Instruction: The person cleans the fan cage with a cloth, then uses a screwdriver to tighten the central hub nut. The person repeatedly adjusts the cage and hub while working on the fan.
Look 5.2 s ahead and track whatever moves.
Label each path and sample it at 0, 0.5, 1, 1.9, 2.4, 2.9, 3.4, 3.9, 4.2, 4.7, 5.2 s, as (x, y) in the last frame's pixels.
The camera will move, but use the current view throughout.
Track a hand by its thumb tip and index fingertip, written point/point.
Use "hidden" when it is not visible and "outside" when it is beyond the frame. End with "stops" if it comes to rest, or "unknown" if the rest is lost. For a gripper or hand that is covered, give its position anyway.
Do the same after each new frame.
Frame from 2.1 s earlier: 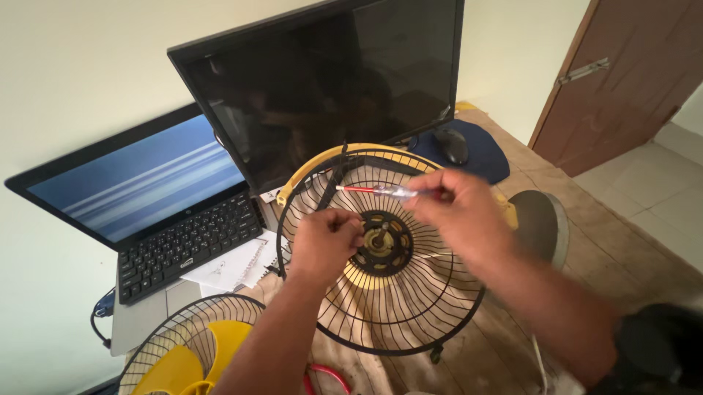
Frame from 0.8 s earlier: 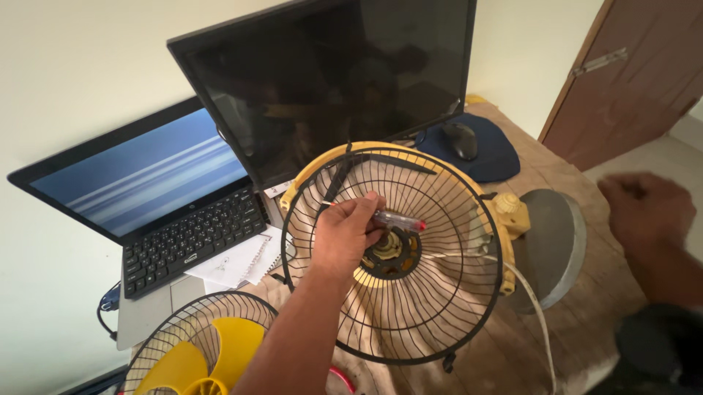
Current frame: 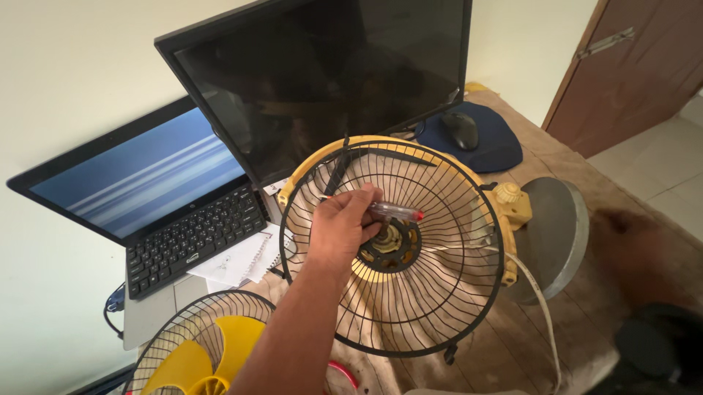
black wire fan cage on yellow stand: (388, 241) (388, 241) (388, 241) (352, 231) (337, 219) (336, 224) (297, 266) (304, 251) (340, 252) (328, 219) (367, 207)
red screwdriver with clear handle: (376, 207) (384, 203) (381, 188) (431, 214) (543, 135) (568, 165) (489, 281) (511, 246) (494, 204) (489, 180) (506, 235)
left hand: (367, 187)/(381, 197) (374, 179)/(393, 184) (334, 237)/(310, 211) (315, 292)/(314, 268) (274, 275)/(280, 251) (254, 289)/(261, 252) (171, 331)/(187, 297) (162, 287)/(193, 283) (192, 263)/(217, 261) (194, 204)/(218, 217) (229, 165)/(241, 172)
right hand: (603, 216)/(612, 219) (405, 226)/(397, 186) (396, 212)/(391, 194) (443, 233)/(435, 214) (544, 161)/(544, 147) (580, 191)/(571, 172) (507, 305)/(492, 293) (519, 274)/(512, 260) (496, 215)/(489, 217) (494, 179)/(482, 190) (504, 238)/(502, 245)

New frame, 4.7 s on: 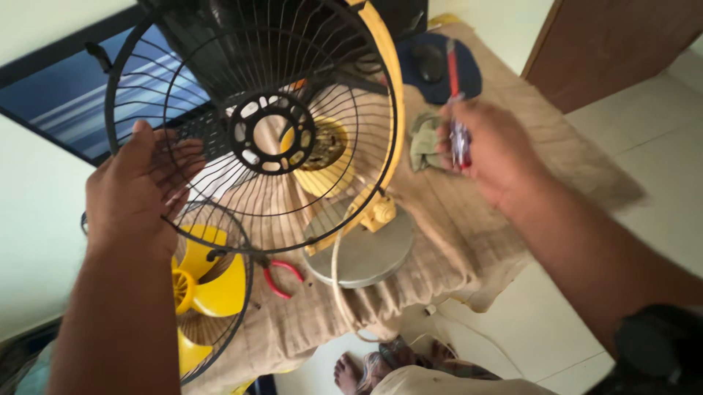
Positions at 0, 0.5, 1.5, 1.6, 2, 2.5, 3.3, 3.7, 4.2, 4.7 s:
black wire fan cage on yellow stand: (271, 133) (300, 118) (373, 54) (375, 42) (368, 69) (321, 103) (291, 159) (285, 152) (286, 143) (286, 139)
red screwdriver with clear handle: (456, 108) (470, 165) outside outside (557, 20) (476, 33) (420, 97) (418, 93) (417, 85) (428, 100)
left hand: (140, 122)/(170, 139) (164, 73)/(183, 86) (306, 154)/(280, 142) (386, 200)/(336, 181) (387, 226)/(345, 196) (392, 282)/(363, 246) (165, 184)/(204, 176) (114, 137)/(190, 143) (127, 115)/(199, 134) (127, 106)/(197, 134)
right hand: (460, 107)/(449, 119) (468, 168)/(466, 176) (557, 50)/(545, 62) (552, 50)/(541, 65) (528, 83)/(524, 85) (462, 90)/(459, 94) (397, 108)/(395, 111) (403, 108)/(396, 108) (396, 100)/(396, 106) (419, 108)/(412, 120)

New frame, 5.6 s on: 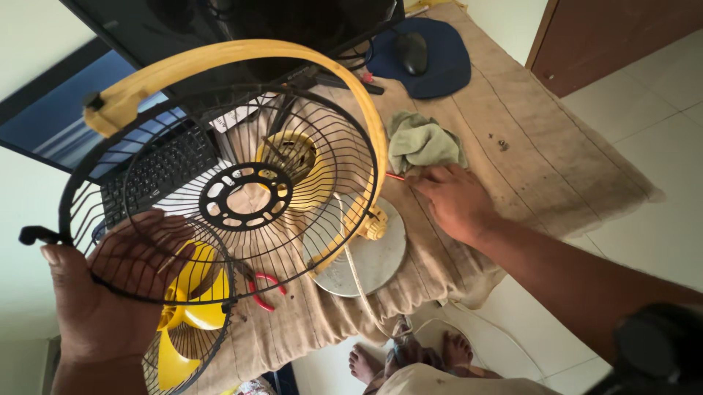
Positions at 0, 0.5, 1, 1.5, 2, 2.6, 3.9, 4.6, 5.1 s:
black wire fan cage on yellow stand: (246, 197) (240, 191) (240, 182) (235, 201) (224, 193) (233, 187) (215, 177) (219, 188) (230, 183)
red screwdriver with clear handle: (415, 181) (410, 199) stops
pale green cloth: (423, 143) (406, 114) (452, 71) (277, 122) (237, 220) (259, 251) (176, 121) (214, 108) (245, 263)
left hand: (38, 253)/(157, 217) (36, 234)/(148, 211) (30, 208)/(147, 192) (73, 188)/(155, 159) (58, 190)/(135, 163) (63, 180)/(116, 138) (56, 174)/(120, 138) (50, 175)/(121, 141) (58, 174)/(130, 144)
right hand: (428, 200)/(410, 181) (411, 168)/(396, 141) (497, 61)/(488, 23) (309, 104)/(307, 68) (248, 237)/(215, 205) (272, 268)/(240, 234) (167, 123)/(160, 95) (224, 98)/(212, 65) (252, 284)/(231, 263)

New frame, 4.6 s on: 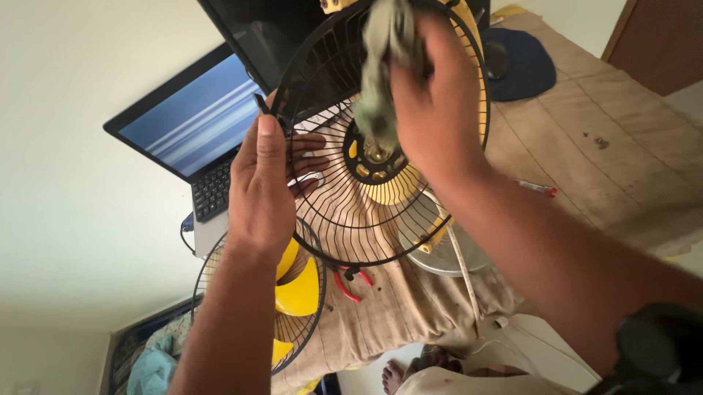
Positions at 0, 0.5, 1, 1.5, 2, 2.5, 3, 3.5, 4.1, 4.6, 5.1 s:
black wire fan cage on yellow stand: (376, 145) (386, 141) (388, 137) (393, 137) (381, 143) (382, 143) (379, 143) (381, 150) (410, 137) (390, 137) (388, 142)
pale green cloth: (384, 71) (368, 227) (482, 185) (491, 175) (397, 116) (374, 124) (301, 175) (424, 207) (465, 169) (478, 109) (464, 92)
left hand: (265, 117)/(295, 102) (270, 117)/(300, 105) (264, 107)/(305, 107) (270, 88)/(320, 117) (257, 90)/(312, 119) (262, 85)/(315, 115) (231, 94)/(306, 124) (242, 105)/(315, 136) (335, 53)/(348, 126) (281, 67)/(327, 112) (291, 92)/(298, 88)
right hand: (393, 63)/(392, 32) (368, 249)/(350, 228) (518, 184)/(507, 166) (516, 177)/(508, 160) (419, 146)/(403, 114) (395, 146)/(370, 106) (324, 199)/(301, 164) (465, 203)/(429, 200) (472, 194)/(463, 160) (498, 108)/(493, 106) (496, 61)/(511, 48)

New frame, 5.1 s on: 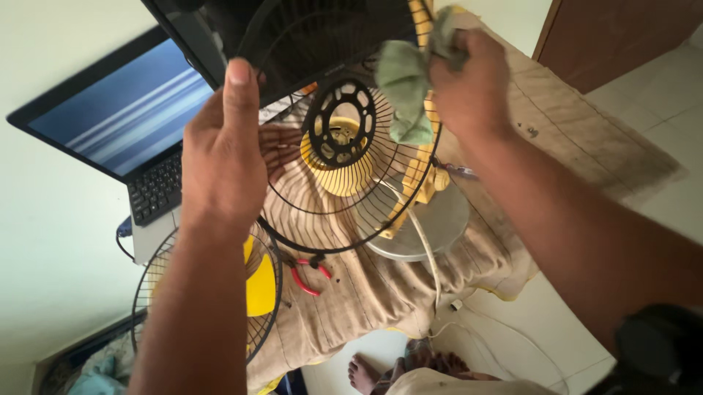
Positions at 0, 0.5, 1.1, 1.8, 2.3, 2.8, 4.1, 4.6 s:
black wire fan cage on yellow stand: (342, 123) (341, 128) (345, 119) (329, 125) (320, 131) (340, 131) (313, 145) (316, 144)
pale green cloth: (412, 79) (331, 73) (302, 115) (277, 64) (256, 206) (262, 82) (321, 237) (256, 219)
left hand: (234, 63)/(244, 70) (255, 91)/(282, 106) (222, 72)/(269, 90) (188, 58)/(249, 86) (182, 79)/(226, 91) (203, 61)/(221, 94) (196, 64)/(226, 106) (220, 62)/(247, 101)
right hand: (438, 48)/(451, 37) (352, 41)/(346, 8) (314, 105)/(299, 89) (283, 44)/(290, 17) (257, 198)/(252, 188) (275, 75)/(281, 48) (333, 229)/(306, 219) (280, 231)/(257, 198)

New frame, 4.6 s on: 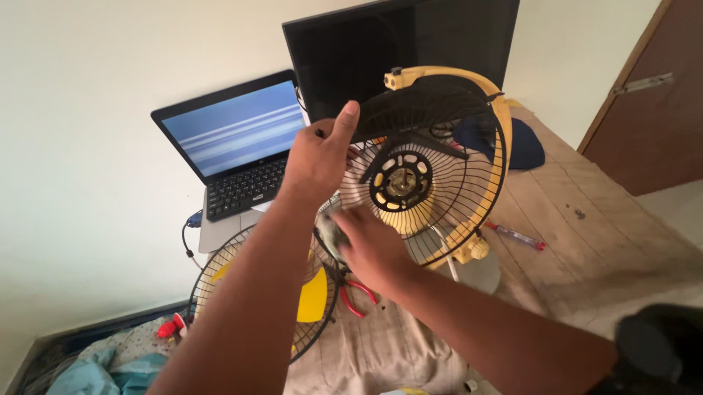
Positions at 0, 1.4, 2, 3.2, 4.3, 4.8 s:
black wire fan cage on yellow stand: (401, 181) (403, 169) (405, 168) (409, 170) (415, 177) (417, 178)
pale green cloth: (331, 234) (428, 233) (475, 127) (447, 234) (437, 208) (438, 231)
left hand: (353, 108)/(351, 140) (365, 87)/(356, 133) (366, 88)/(357, 127) (376, 84)/(360, 126) (350, 131)/(349, 133) (365, 142)/(363, 137)
right hand: (346, 249)/(337, 216) (448, 225)/(439, 212) (484, 123)/(491, 110) (434, 249)/(437, 240) (453, 204)/(446, 197) (453, 229)/(437, 222)

